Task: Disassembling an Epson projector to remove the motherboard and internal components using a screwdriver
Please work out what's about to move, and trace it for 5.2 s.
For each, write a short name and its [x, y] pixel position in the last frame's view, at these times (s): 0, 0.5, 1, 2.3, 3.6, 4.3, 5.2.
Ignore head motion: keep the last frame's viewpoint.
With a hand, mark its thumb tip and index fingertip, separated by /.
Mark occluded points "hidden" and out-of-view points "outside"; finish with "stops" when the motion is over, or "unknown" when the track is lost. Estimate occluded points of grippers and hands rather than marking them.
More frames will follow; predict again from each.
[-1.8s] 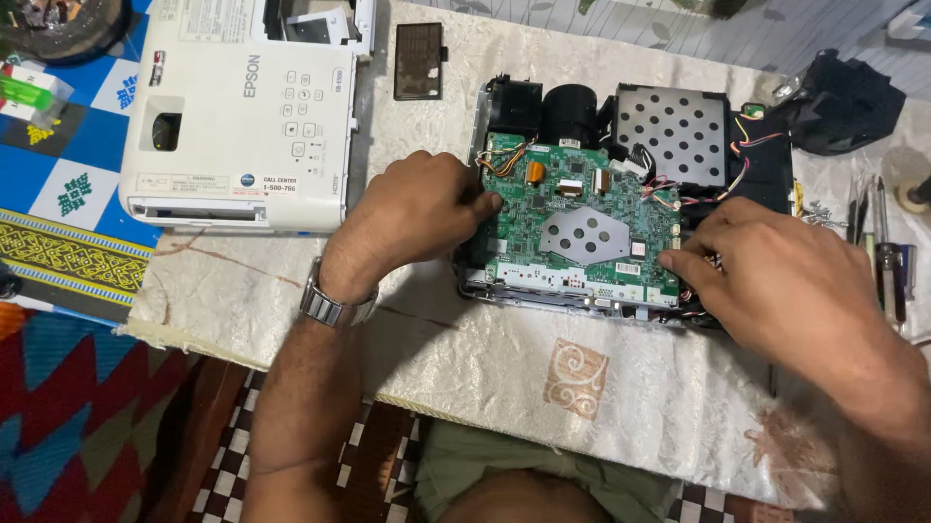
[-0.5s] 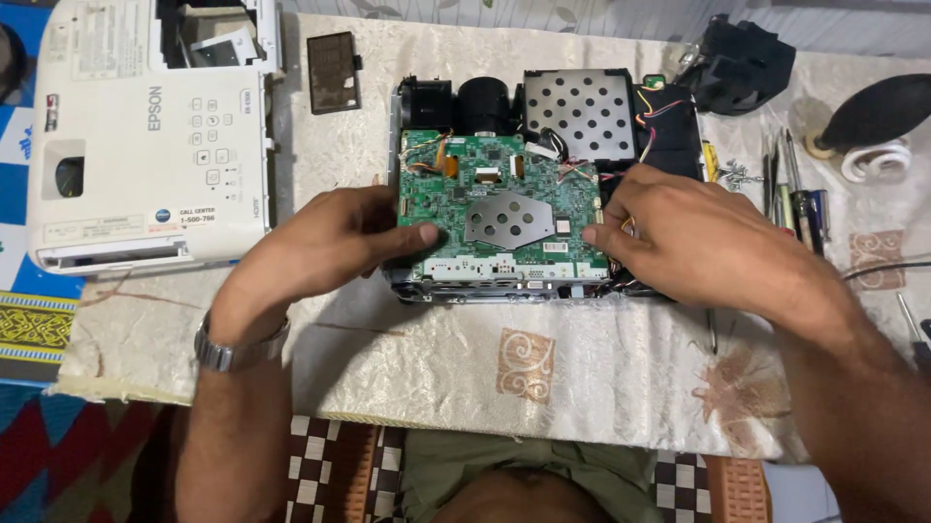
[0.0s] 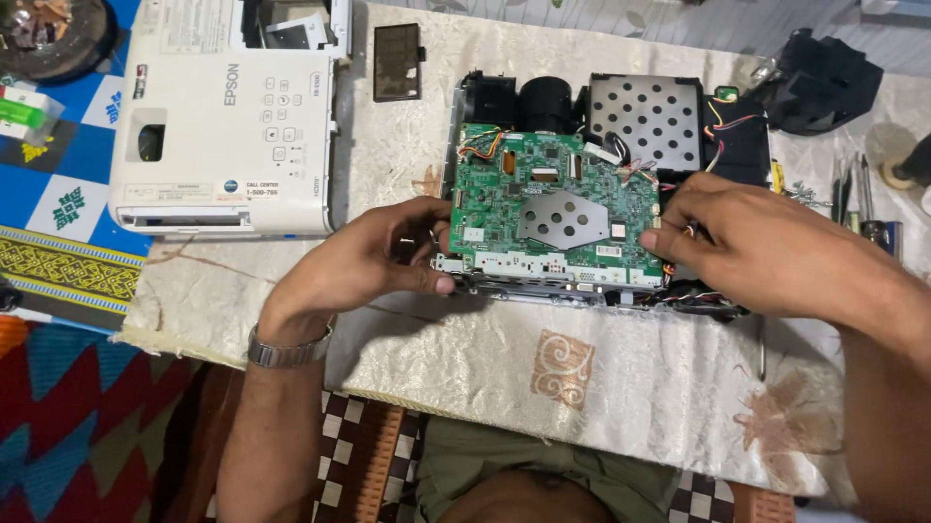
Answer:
green motherboard: [554, 212] [555, 209] [555, 208] [558, 211] [549, 210] [539, 187] [539, 187]
yellow-handled screwdriver: [777, 183] [777, 183] [777, 183] [777, 183] [824, 164] [573, 227] [490, 234]
left hand: [452, 291]/[465, 219] [447, 285]/[460, 228] [453, 288]/[457, 229] [472, 287]/[453, 208] [472, 298]/[438, 204] [463, 294]/[446, 217] [461, 299]/[448, 215]
right hand: [644, 237]/[672, 261] [644, 235]/[669, 256] [645, 236]/[674, 263] [689, 199]/[708, 192] [773, 216]/[763, 201] [508, 282]/[494, 255] [480, 296]/[460, 262]

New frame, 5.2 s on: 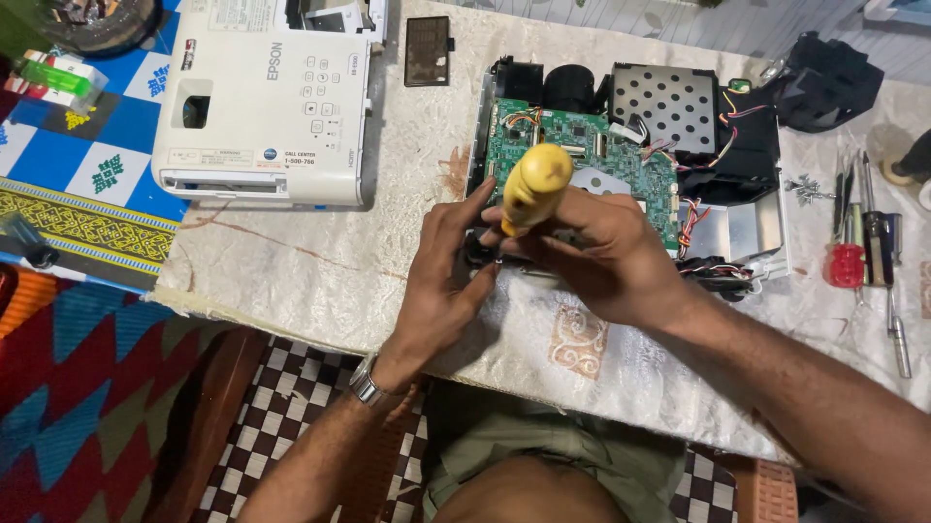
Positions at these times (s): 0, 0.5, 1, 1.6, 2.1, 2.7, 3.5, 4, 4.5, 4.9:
green motherboard: [589, 171] [589, 171] [589, 171] [589, 171] [589, 171] [589, 171] [589, 171] [599, 184] stops
yellow-handled screwdriver: [524, 203] [587, 192] [680, 163] outside outside outside [868, 153] stops
left hand: [491, 269]/[485, 185] [489, 272]/[487, 184] [487, 280]/[467, 193] [561, 230]/[578, 206] [832, 171]/[835, 197] [831, 120]/[848, 137] [496, 148]/[477, 138] [506, 161]/[491, 121] [506, 156]/[498, 110] [501, 159]/[489, 106]
right hand: [515, 257]/[500, 221] [548, 241]/[520, 232] [592, 218]/[571, 207] [747, 170]/[743, 138] outside [854, 224]/[875, 232] [797, 258]/[790, 253] [675, 212]/[675, 194] [658, 209]/[676, 183] [669, 214]/[689, 182]

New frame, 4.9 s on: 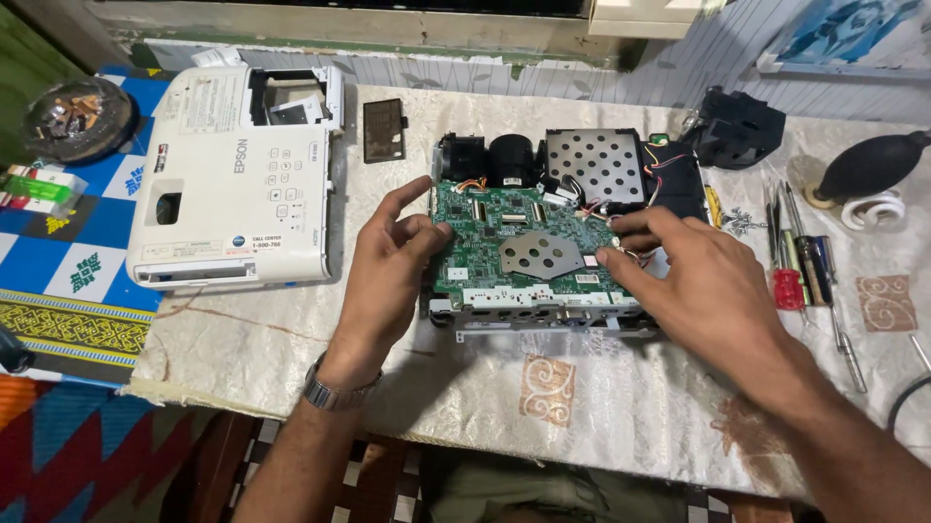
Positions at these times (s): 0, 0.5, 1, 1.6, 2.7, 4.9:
green motherboard: [529, 250] [508, 273] [516, 278] [501, 279] [564, 100] [517, 86]
yellow-handled screwdriver: [714, 215] [714, 215] [714, 215] [714, 215] [714, 215] [858, 134]
left hand: [444, 227]/[432, 179] [419, 257]/[399, 195] [428, 255]/[411, 194] [408, 254]/[394, 179] [475, 147]/[492, 116] [459, 139]/[454, 107]
right hand: [604, 261]/[620, 228] [610, 250]/[606, 221] [592, 244]/[590, 233] [608, 234]/[609, 214] [662, 111]/[670, 92] [893, 163]/[876, 156]

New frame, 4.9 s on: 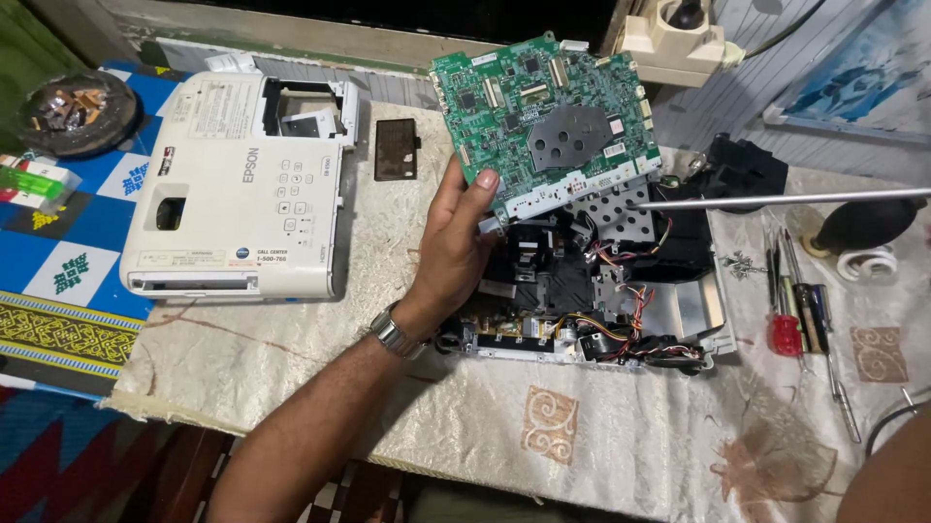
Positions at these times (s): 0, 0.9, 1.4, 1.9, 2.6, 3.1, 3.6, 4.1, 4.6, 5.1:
green motherboard: [550, 131] [533, 117] [591, 147] [569, 128] [538, 119] [515, 112] [493, 104] [485, 103] [484, 103] [475, 100]
yellow-handled screwdriver: [858, 195] [793, 215] [793, 225] [794, 232] [704, 268] [685, 280] [642, 282] [629, 278] [632, 270] [632, 268]
left hand: [489, 179]/[480, 143] [499, 205]/[500, 176] [534, 239]/[549, 194] [512, 242]/[518, 210] [475, 178]/[493, 154] [468, 177]/[477, 175] [458, 171]/[464, 162] [446, 161]/[456, 142] [446, 160]/[456, 145] [438, 158]/[451, 148]
right hand: [887, 222]/[870, 214] [887, 215]/[838, 192] unknown

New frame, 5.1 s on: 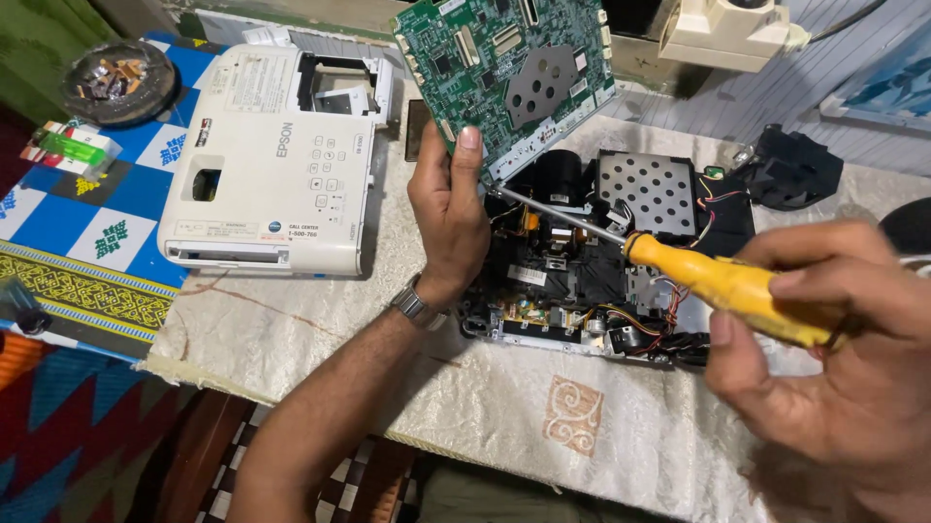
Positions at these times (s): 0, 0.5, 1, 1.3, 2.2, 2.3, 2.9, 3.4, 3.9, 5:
yellow-handled screwdriver: [666, 259] [664, 254] [660, 253] [656, 251] [671, 243] [667, 238] [666, 242] [662, 244] [671, 244] [670, 242]
left hand: [467, 136]/[480, 126] [462, 136]/[478, 128] [459, 136]/[472, 126] [457, 136]/[469, 120] [455, 139]/[426, 120] [456, 138]/[428, 117] [465, 142]/[475, 121] [463, 142]/[477, 141] [467, 147]/[467, 113] [460, 142]/[462, 108]
right hand: [720, 324]/[788, 283] [742, 279]/[739, 265] [763, 304]/[745, 249] [749, 318]/[738, 253] [744, 255]/[759, 231] [713, 273]/[771, 227] [704, 288]/[725, 310] [706, 343]/[769, 238] [754, 287]/[795, 234] [763, 288]/[770, 218]

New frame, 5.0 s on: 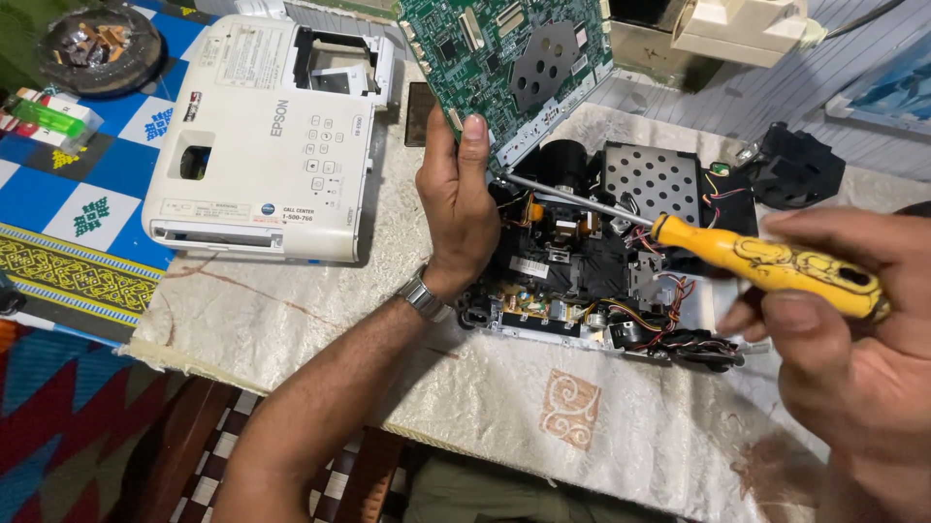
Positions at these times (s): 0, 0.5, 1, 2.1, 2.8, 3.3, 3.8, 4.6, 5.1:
green motherboard: [509, 61] [513, 62] [525, 60] [558, 67] [594, 113] [617, 130] [603, 103] [533, 69] [538, 78]
yellow-handled screwdriver: [687, 238] [736, 224] outside outside [877, 289] [778, 306] [726, 305] [804, 225] [870, 158]
left hand: [470, 126]/[473, 91] [467, 121]/[474, 92] [477, 114]/[479, 78] [503, 127]/[501, 88] [503, 118]/[522, 106] [483, 139]/[509, 94] [599, 162]/[562, 146] [550, 140]/[485, 204] [562, 145]/[512, 171]
right hand: [784, 288]/[790, 217] [810, 266]/[861, 233] outside outside [878, 164]/[894, 153] [717, 180]/[737, 183] [696, 175]/[701, 179] unknown

